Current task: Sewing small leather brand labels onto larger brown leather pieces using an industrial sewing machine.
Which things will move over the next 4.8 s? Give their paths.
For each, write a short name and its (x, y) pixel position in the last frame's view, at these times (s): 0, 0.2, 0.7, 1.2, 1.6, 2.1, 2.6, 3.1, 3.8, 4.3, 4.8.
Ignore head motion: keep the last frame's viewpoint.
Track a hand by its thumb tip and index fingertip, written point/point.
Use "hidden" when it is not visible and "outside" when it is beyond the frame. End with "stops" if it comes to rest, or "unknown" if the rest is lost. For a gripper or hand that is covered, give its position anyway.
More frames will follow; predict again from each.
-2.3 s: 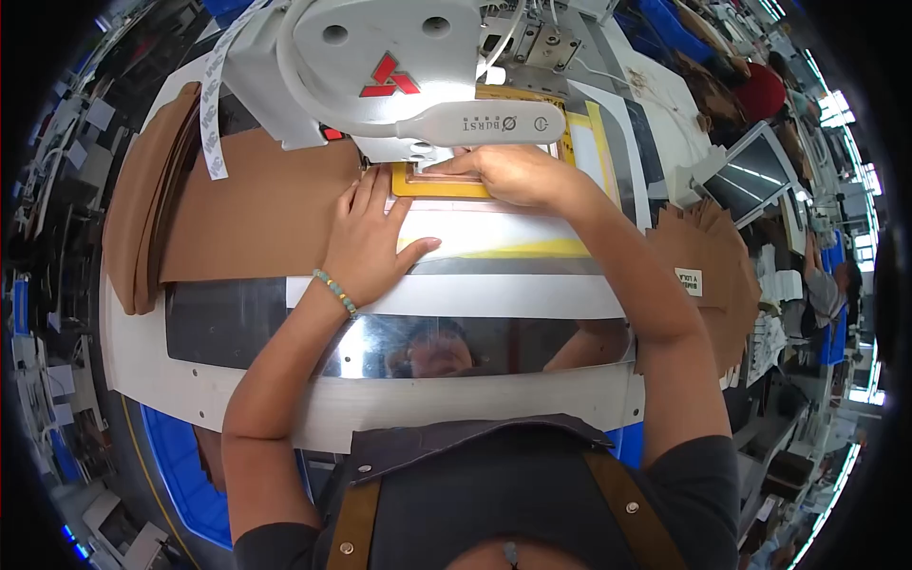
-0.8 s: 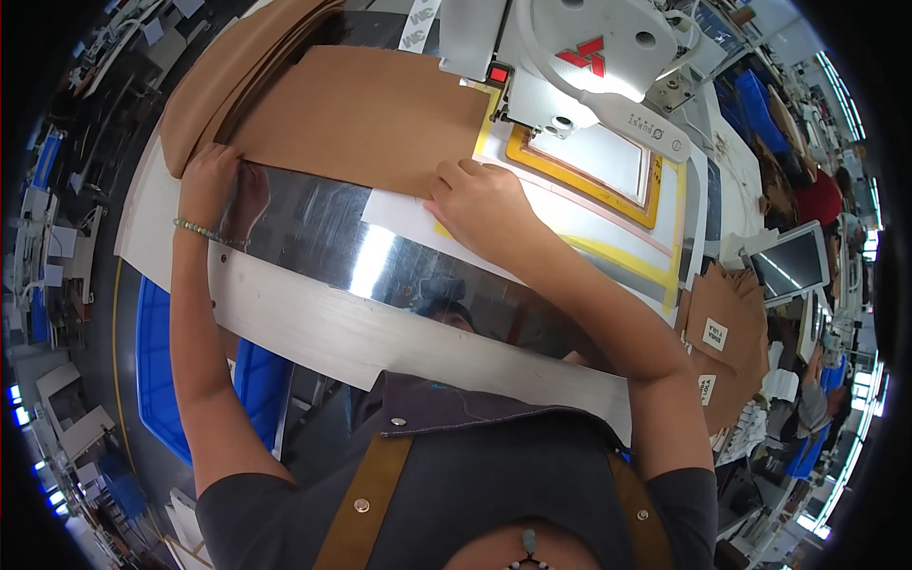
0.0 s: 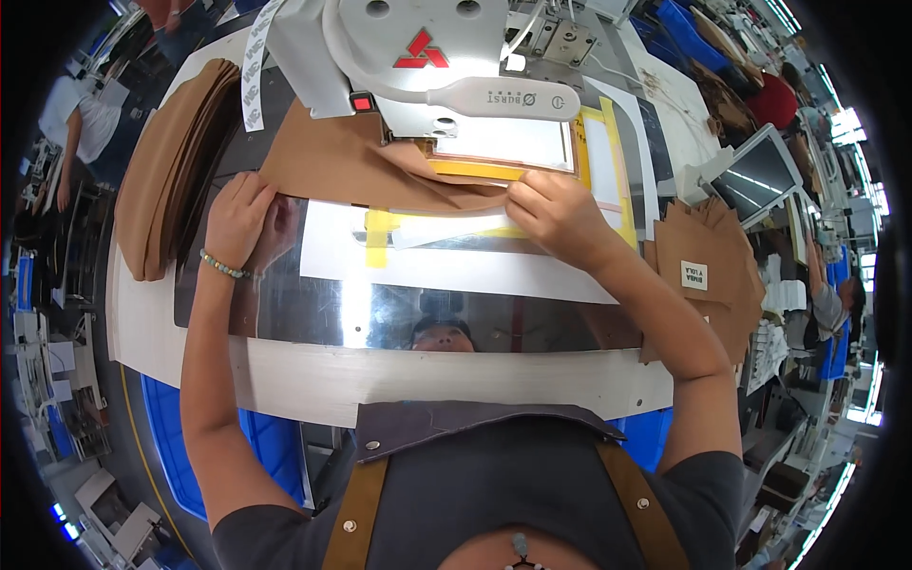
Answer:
large brown leather panel: (363, 168) (335, 155) (281, 171) (377, 161) (508, 140) (508, 143) (513, 143) (519, 150) stops
small brown leather piece with brand label: (697, 268) (697, 268) (697, 268) (697, 268) (697, 268) (697, 268) (697, 268) (697, 268) (697, 268) (697, 268) (702, 219)
left hand: (261, 204)/(266, 189) (214, 190)/(219, 178) (179, 255)/(181, 247) (249, 209)/(254, 198) (370, 179)/(380, 166) (356, 192)/(370, 173) (358, 206)/(369, 168) (364, 205)/(370, 170) (366, 209)/(370, 170) (342, 196)/(354, 163) (345, 197)/(354, 157)
right hand: (516, 212)/(518, 211) (476, 219)/(474, 213) (392, 205)/(389, 204) (511, 214)/(515, 215) (620, 207)/(620, 208) (621, 217)/(617, 205) (599, 232)/(605, 196) (602, 233)/(604, 200) (605, 232)/(605, 201) (631, 237)/(637, 208) (705, 236)/(708, 230)

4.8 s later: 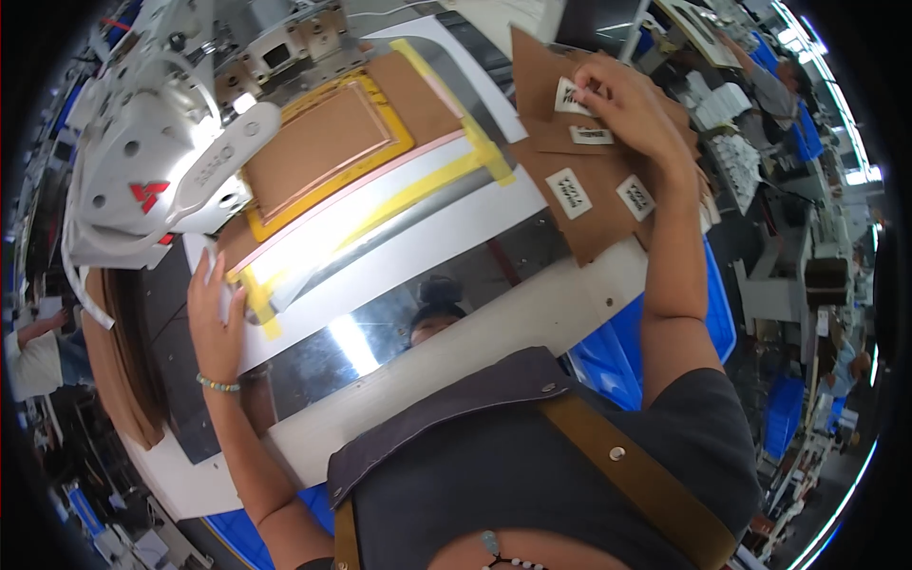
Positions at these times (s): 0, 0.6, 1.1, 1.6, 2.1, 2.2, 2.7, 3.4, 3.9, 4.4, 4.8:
small brown leather piece with brand label: (561, 83) (298, 159) (299, 164) (306, 157) (326, 144) (325, 144) (323, 144) (324, 144) (322, 145) (325, 142) (324, 136)
left hand: (236, 290)/(222, 254) (247, 235)/(246, 206) (246, 212)/(249, 187) (247, 200)/(247, 179) (248, 209)/(246, 194) (250, 216)/(250, 197) (255, 218)/(252, 204) (260, 229)/(251, 209) (221, 226)/(218, 204) (239, 203)/(242, 179) (240, 212)/(241, 182)
right hand: (577, 97)/(577, 89) (311, 155)/(309, 152) (311, 152)/(292, 153) (296, 176)/(288, 176) (290, 203)/(272, 216) (289, 203)/(272, 216) (292, 203)/(275, 213) (291, 204)/(274, 213) (289, 206)/(274, 218) (292, 204)/(275, 216) (294, 191)/(274, 207)

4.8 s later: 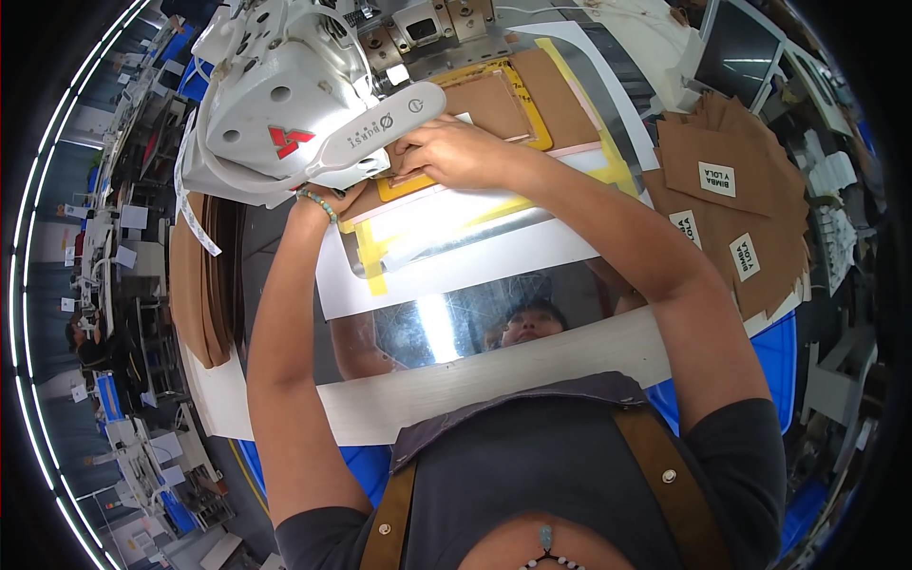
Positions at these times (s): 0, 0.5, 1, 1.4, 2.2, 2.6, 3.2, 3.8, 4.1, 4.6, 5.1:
small brown leather piece with brand label: (462, 120) (456, 120) (462, 146) (462, 174) (475, 188) (479, 190) (473, 189) (442, 197) (421, 204) (388, 212) (371, 221)
left hand: (362, 172)/(369, 144) (358, 174)/(364, 148) (351, 176)/(354, 161) (341, 209)/(347, 201) (435, 221)/(443, 187) (434, 222)/(440, 186) (434, 219)/(436, 186) (431, 223)/(444, 187) (438, 218)/(442, 185) (418, 218)/(423, 188) (386, 235)/(389, 208)
right hand: (425, 166)/(402, 176) (420, 166)/(398, 173) (421, 159)/(399, 162) (433, 180)/(408, 188) (549, 177)/(525, 157) (544, 176)/(518, 148) (536, 174)/(502, 151) (502, 185)/(472, 161) (482, 194)/(453, 169) (454, 202)/(426, 174) (468, 235)/(446, 224)

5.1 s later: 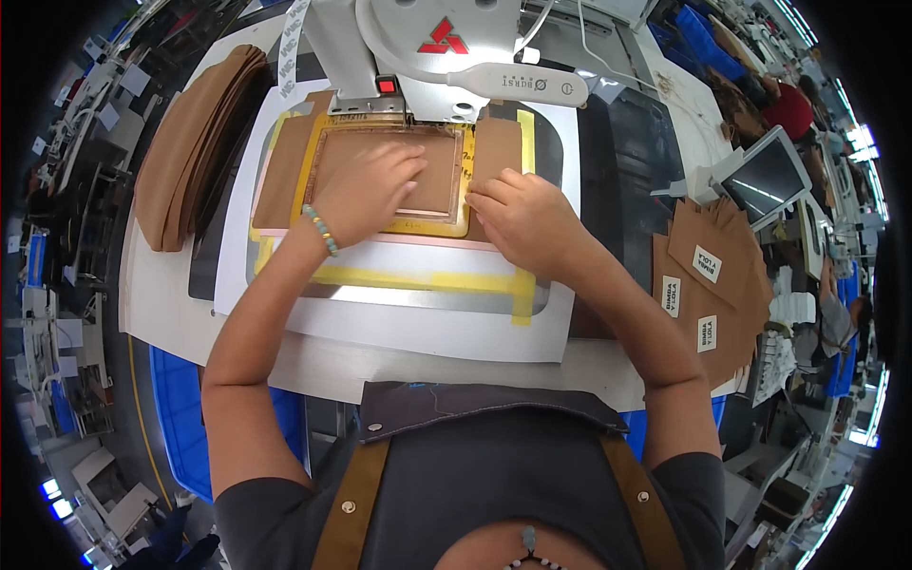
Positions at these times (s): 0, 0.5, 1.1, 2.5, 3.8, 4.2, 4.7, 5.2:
large brown leather panel: (388, 174) (388, 174) (388, 174) (388, 174) (388, 174) (507, 137) (134, 277) (234, 403)
small brown leather piece with brand label: (388, 171) (388, 173) (390, 160) (389, 126) (389, 126) (511, 126) (137, 285) (246, 400)
left hand: (404, 189)/(418, 165) (408, 243)/(430, 206) (410, 218)/(433, 194) (317, 122)/(319, 108) (401, 127)/(379, 131) (373, 110)/(374, 113) (99, 372)/(80, 361) (232, 458)/(221, 449)
right hand: (487, 221)/(471, 202) (463, 229)/(443, 204) (506, 202)/(487, 181) (506, 189)/(497, 180) (483, 212)/(473, 199) (482, 203)/(483, 201) (473, 185)/(476, 182) (475, 181)/(477, 176)

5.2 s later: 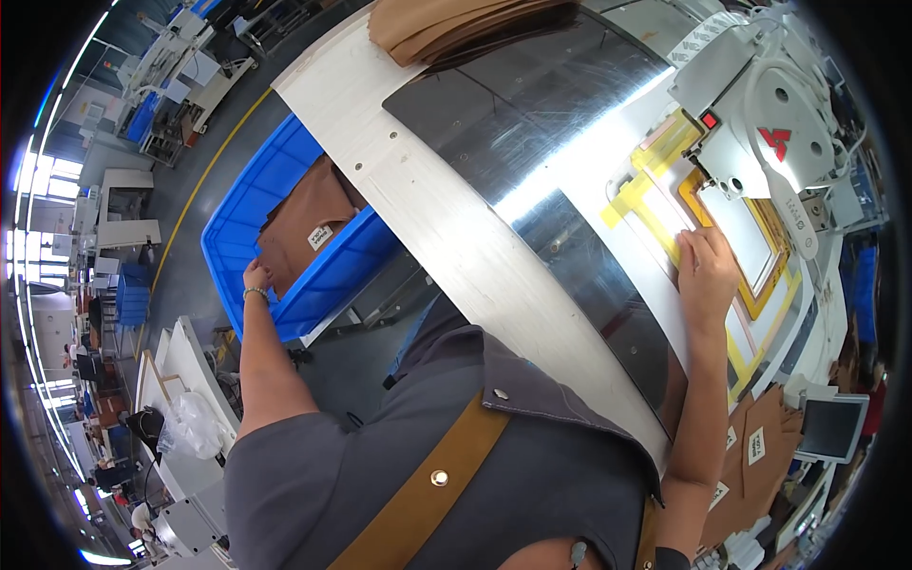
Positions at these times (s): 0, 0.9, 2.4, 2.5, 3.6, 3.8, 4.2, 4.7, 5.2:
large brown leather panel: (305, 225) (304, 202) stops
left hand: (262, 264)/(259, 250) (660, 196)/(659, 179) (645, 226)/(657, 181) (646, 226)/(657, 181) (641, 217)/(649, 182) (641, 213)/(652, 180) (647, 216)/(654, 183) (649, 221)/(659, 189) (592, 58)/(589, 49)
right hand: (683, 239)/(687, 237) (689, 234)/(696, 236) (698, 208)/(698, 203) (698, 207)/(698, 203) (741, 286)/(733, 282) (741, 291)/(734, 290) (760, 273)/(750, 273) (721, 241)/(701, 216) (733, 264)/(726, 243)

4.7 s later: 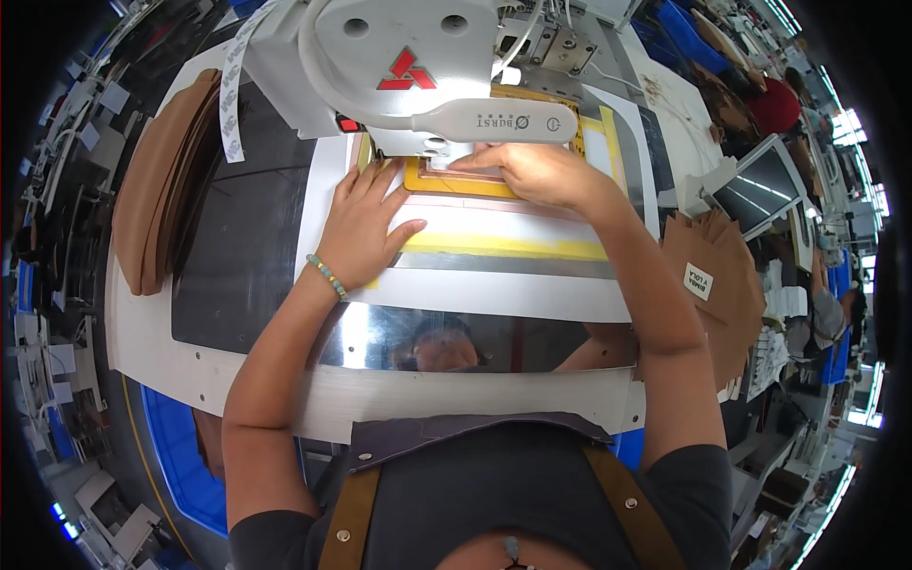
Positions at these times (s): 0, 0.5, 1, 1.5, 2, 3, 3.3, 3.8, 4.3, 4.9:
large brown leather panel: (152, 178) (152, 178) (145, 179) (237, 196) (276, 199) (503, 150) (505, 152) (501, 151) stops
left hand: (419, 222)/(408, 183) (263, 139)/(258, 129) (172, 152)/(169, 150) (271, 231)/(275, 216) (233, 282)/(235, 268) (356, 195)/(370, 179) (349, 201)/(362, 189) (342, 203)/(363, 185) (345, 208)/(351, 178) (376, 224)/(369, 179)
right hand: (499, 168)/(463, 166) (526, 179)/(502, 169) (540, 176)/(522, 168) (479, 213)/(466, 205) (391, 234)/(395, 237) (612, 226)/(613, 227) (611, 231)/(610, 228) (613, 234)/(613, 230) (596, 247)/(602, 208) (601, 247)/(602, 209)

